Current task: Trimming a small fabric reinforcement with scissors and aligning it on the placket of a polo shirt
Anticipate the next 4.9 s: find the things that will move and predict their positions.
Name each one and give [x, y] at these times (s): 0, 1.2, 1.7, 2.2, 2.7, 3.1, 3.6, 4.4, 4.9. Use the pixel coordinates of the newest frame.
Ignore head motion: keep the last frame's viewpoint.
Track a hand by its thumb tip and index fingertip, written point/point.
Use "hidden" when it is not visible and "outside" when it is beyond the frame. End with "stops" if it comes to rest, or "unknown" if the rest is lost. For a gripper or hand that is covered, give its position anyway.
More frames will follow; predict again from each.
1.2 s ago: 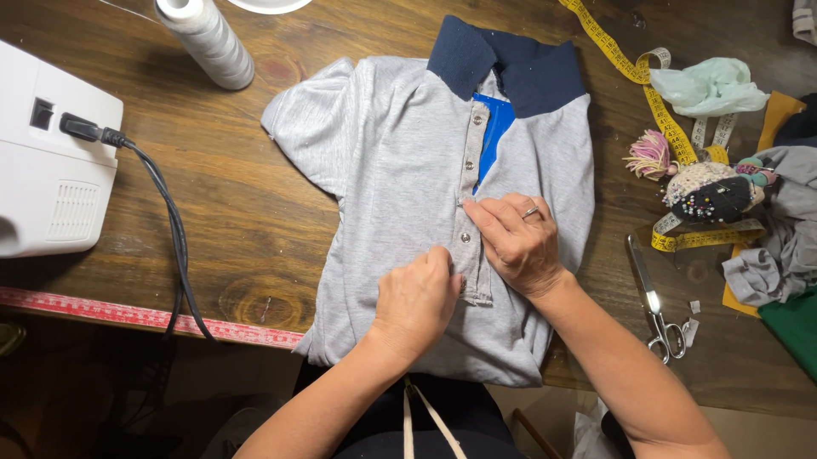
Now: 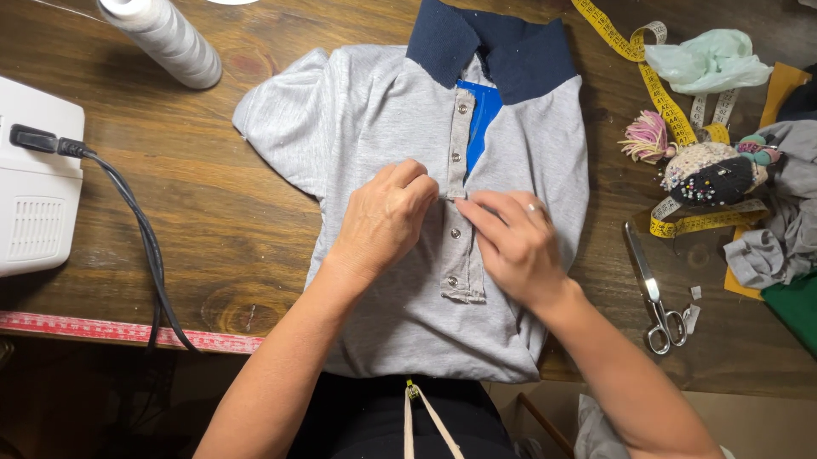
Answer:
yellow-green thread snips: [410, 388] [494, 224] [463, 242] [461, 221] [460, 217] [457, 218] [463, 230] [419, 406] [419, 406]
left hand: [433, 191]/[424, 201] [430, 186]/[433, 188] [431, 184]/[434, 184] [431, 182]/[433, 182] [431, 183]/[432, 181] [431, 186]/[434, 186] [403, 195]/[401, 188] [412, 206]/[453, 190] [440, 211]/[462, 197]
right hand: [478, 219]/[461, 212] [470, 255]/[469, 240] [471, 235]/[437, 244] [460, 213]/[443, 237] [458, 209]/[445, 233] [457, 212]/[441, 234] [460, 229]/[450, 251] [455, 301]/[456, 279] [462, 297]/[449, 285]

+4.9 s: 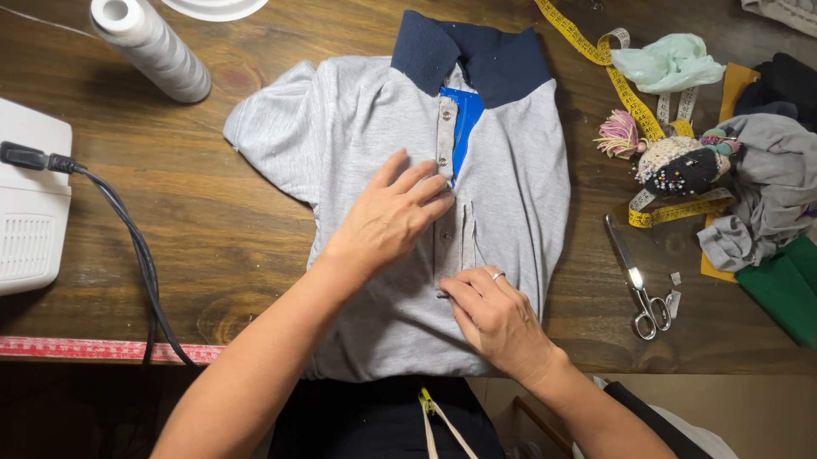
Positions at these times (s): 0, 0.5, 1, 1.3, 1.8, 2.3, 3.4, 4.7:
small grey fabric strip with snaps: [454, 247] [454, 247] [454, 244] [455, 236] [465, 196] [460, 151] [477, 155] [483, 236]
left hand: [430, 213]/[451, 199] [431, 205]/[453, 194] [434, 213]/[451, 200] [433, 210]/[448, 201] [445, 217]/[439, 201] [439, 214]/[455, 151] [459, 205]/[456, 173] [439, 243]/[471, 259]
right hand: [456, 295]/[444, 284] [453, 293]/[442, 281] [455, 301]/[446, 286] [465, 288]/[453, 271] [492, 192]/[473, 189] [485, 121]/[467, 115] [482, 132]/[482, 122] [481, 274]/[483, 257]

